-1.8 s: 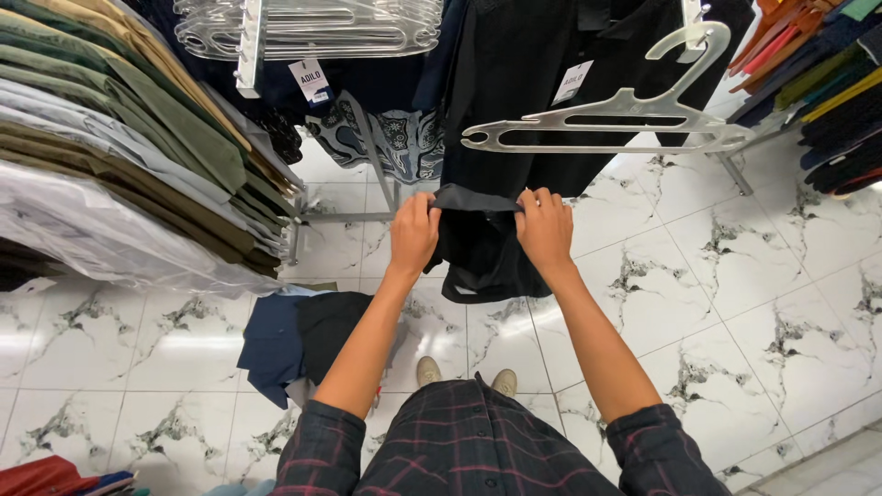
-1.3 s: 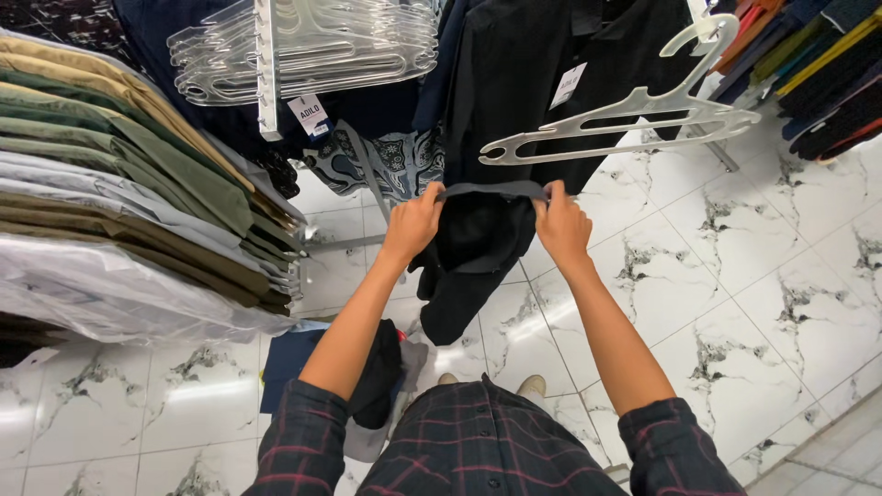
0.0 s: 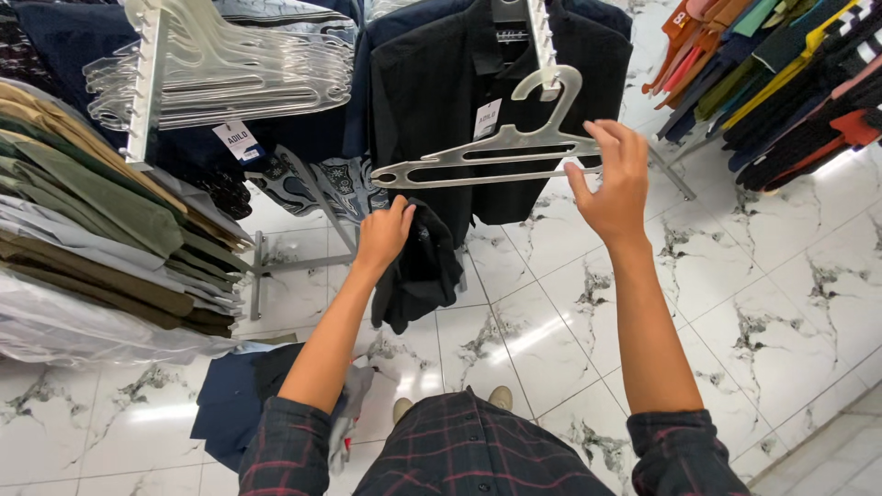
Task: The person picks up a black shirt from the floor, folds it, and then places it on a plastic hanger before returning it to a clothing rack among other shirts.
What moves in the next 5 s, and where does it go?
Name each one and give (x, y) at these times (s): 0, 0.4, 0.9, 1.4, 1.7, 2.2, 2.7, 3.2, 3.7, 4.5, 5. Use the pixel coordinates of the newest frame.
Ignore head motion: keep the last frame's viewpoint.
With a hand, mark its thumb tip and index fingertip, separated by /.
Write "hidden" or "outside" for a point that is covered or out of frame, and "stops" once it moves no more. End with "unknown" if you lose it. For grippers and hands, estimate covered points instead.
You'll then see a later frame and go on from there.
black short-sleeved shirt: (418, 269) (427, 266) (444, 268) (380, 287) (345, 301) (313, 290) (305, 291) (339, 289) (367, 289) (394, 294) (385, 278)
clear plastic hanger: (510, 147) (497, 153) (506, 190) (434, 241) (396, 258) (354, 264) (364, 249) (364, 252) (371, 234) (389, 234) (401, 221)
left hand: (412, 208)/(403, 207) (406, 201)/(397, 204) (387, 199)/(382, 205) (392, 218)/(385, 220) (366, 241)/(361, 241) (318, 252)/(311, 231) (319, 238)/(320, 224) (323, 241)/(333, 226) (318, 233)/(319, 222) (339, 227)/(331, 227) (351, 217)/(341, 215)
right hand: (566, 159)/(581, 129) (559, 149)/(563, 149) (571, 193)/(574, 194) (468, 259)/(471, 261) (419, 276)/(418, 281) (376, 276)/(375, 281) (407, 299)/(410, 300) (398, 273)/(412, 254) (455, 239)/(454, 237) (472, 256)/(484, 252) (487, 237)/(502, 248)

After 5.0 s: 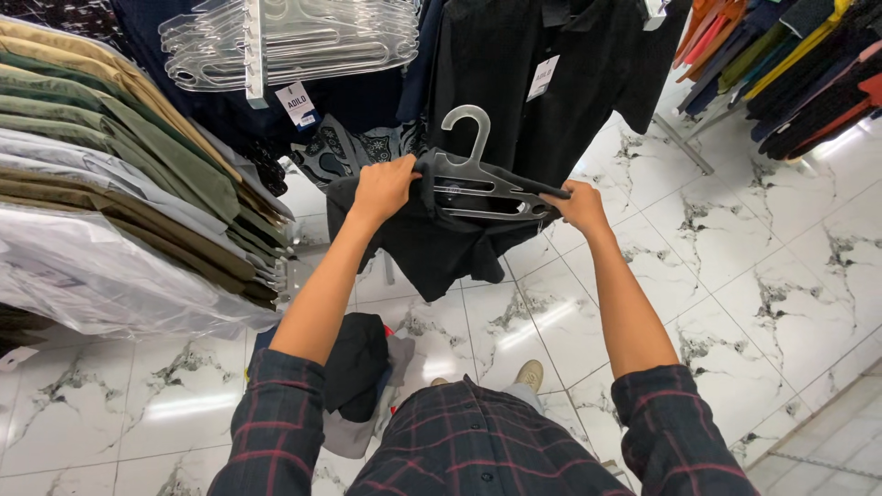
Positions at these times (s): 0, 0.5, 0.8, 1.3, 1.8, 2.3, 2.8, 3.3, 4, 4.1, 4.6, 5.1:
black short-sleeved shirt: (448, 237) (461, 237) (463, 241) (485, 226) (496, 221) (512, 230) (538, 219) (584, 159) (565, 129) (572, 124) (541, 122) (542, 122)
clear plastic hanger: (466, 179) (483, 178) (485, 183) (495, 166) (516, 164) (522, 158) (565, 135) (619, 46) (580, 27) stops
left hand: (418, 176)/(408, 174) (423, 167)/(418, 175) (423, 172)/(423, 181) (444, 168)/(440, 172) (467, 153)/(465, 157) (465, 173)/(462, 162) (520, 140)/(521, 126) (562, 55)/(538, 42) (526, 61)/(508, 38) (525, 65)/(509, 44) (531, 152)/(511, 143) (547, 143)/(538, 138)
right hand: (546, 195)/(560, 205) (555, 209)/(561, 206) (556, 194)/(563, 206) (515, 230)/(529, 228) (558, 183)/(554, 164) (573, 172)/(570, 154) (611, 155)/(609, 140) (666, 61)/(665, 44) (628, 55)/(632, 13) (635, 61)/(664, 10) (541, 154)/(555, 150) (546, 141)/(552, 137)

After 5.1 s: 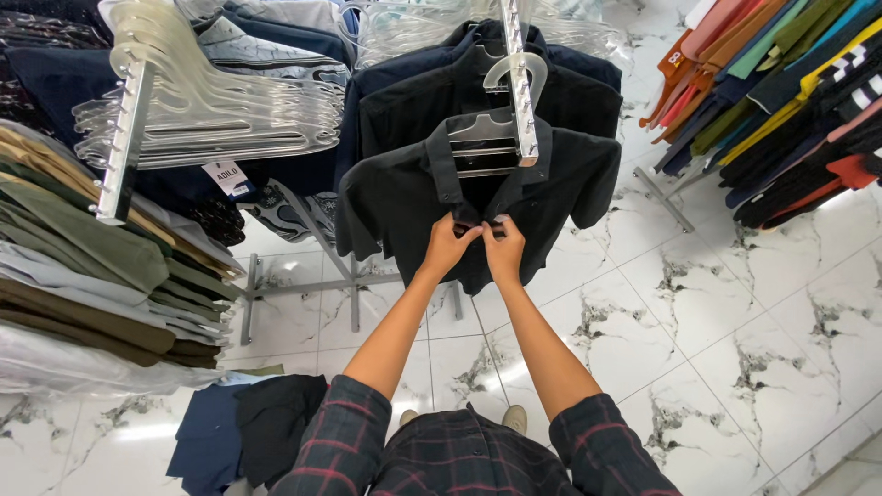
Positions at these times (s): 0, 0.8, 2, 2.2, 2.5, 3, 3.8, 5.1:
left hand: (481, 226)/(474, 219) (473, 220)/(476, 207) (474, 222)/(477, 215) (476, 226)/(479, 217) (476, 227)/(480, 217) (477, 225)/(479, 217) (472, 225)/(460, 220) (465, 188)/(451, 187)
right hand: (485, 222)/(491, 217) (478, 229)/(483, 225) (484, 225)/(481, 218) (480, 225)/(480, 219) (479, 224)/(482, 220) (481, 227)/(484, 221) (482, 226)/(483, 222) (486, 202)/(495, 198)

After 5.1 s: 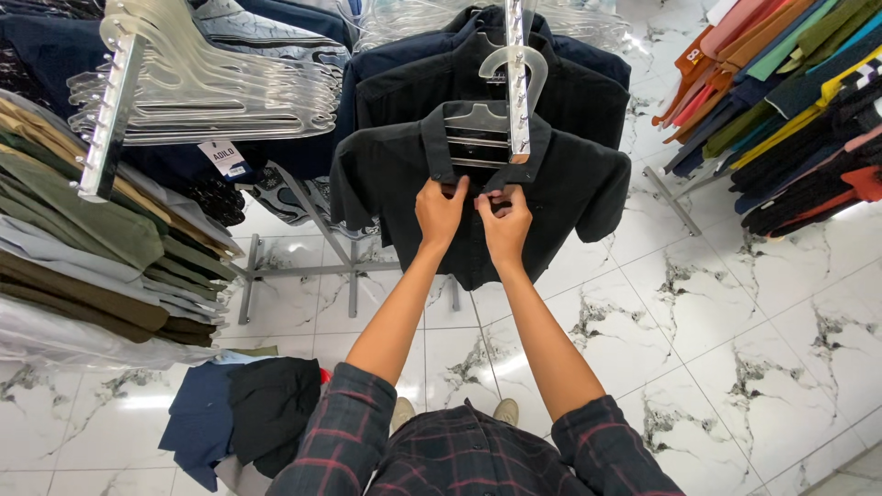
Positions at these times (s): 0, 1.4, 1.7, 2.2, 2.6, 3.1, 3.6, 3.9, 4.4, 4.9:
left hand: (463, 180)/(450, 178) (480, 189)/(483, 179) (480, 192)/(483, 182) (480, 195)/(482, 189) (485, 203)/(484, 188) (483, 203)/(481, 194) (481, 202)/(481, 195) (477, 198)/(462, 179) (477, 195)/(466, 186) (478, 185)/(472, 179)
right hand: (484, 195)/(493, 191) (489, 194)/(491, 194) (491, 194)/(493, 193) (492, 196)/(498, 185) (484, 196)/(500, 190) (484, 200)/(499, 193) (487, 200)/(501, 192) (489, 203)/(510, 204) (492, 197)/(504, 198) (498, 190)/(502, 187)

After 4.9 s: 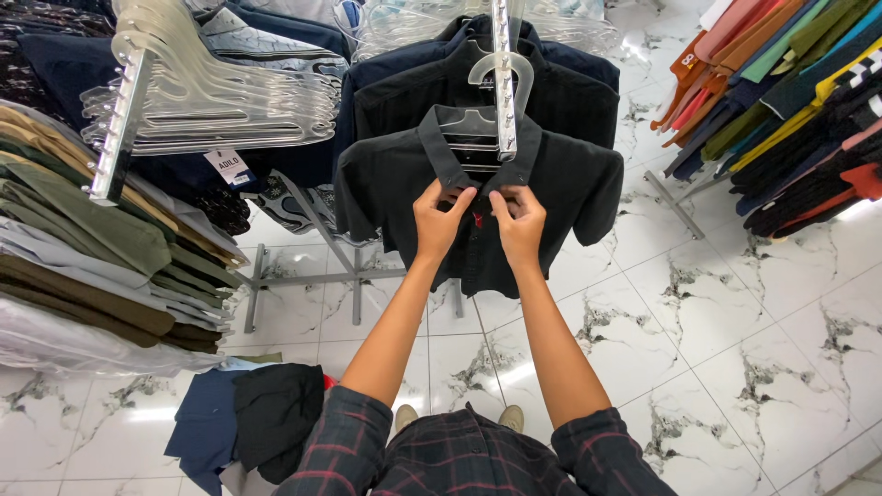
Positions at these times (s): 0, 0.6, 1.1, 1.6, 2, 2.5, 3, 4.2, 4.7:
left hand: (472, 188)/(466, 182) (472, 177)/(471, 178) (473, 180)/(478, 175) (477, 178)/(479, 180) (476, 180)/(477, 182) (476, 178)/(476, 184) (477, 177)/(477, 182) (482, 184)/(480, 174) (476, 179)/(478, 169)

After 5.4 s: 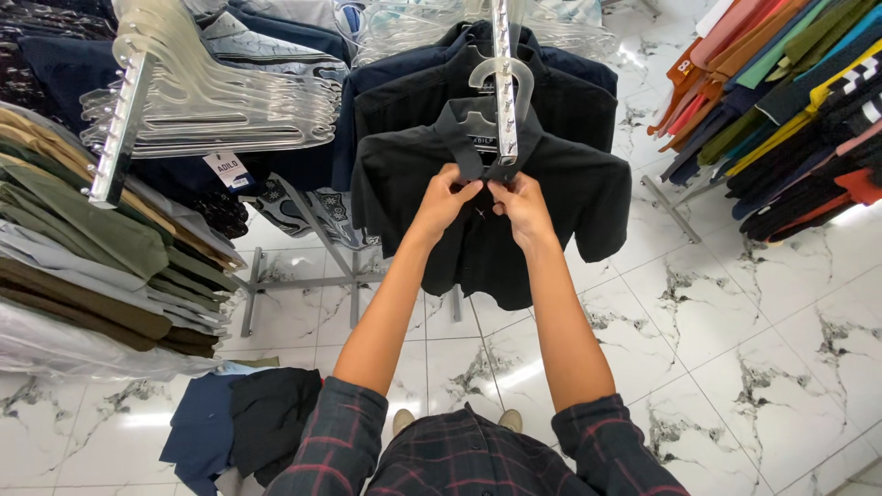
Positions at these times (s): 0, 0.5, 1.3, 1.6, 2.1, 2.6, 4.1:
black short-sleeved shirt: (487, 204) (482, 205) (478, 211) (461, 211) (477, 215) (462, 213) (468, 209)
left hand: (481, 184)/(480, 176) (434, 138)/(427, 110) (454, 177)/(447, 167) (588, 196)/(606, 178) (605, 196)/(616, 176) (589, 200)/(601, 176) (577, 200)/(595, 181)
right hand: (487, 183)/(488, 183) (554, 157)/(571, 125) (570, 172)/(571, 155) (579, 196)/(583, 186) (606, 220)/(613, 207) (601, 242)/(615, 238) (597, 250)/(596, 249)

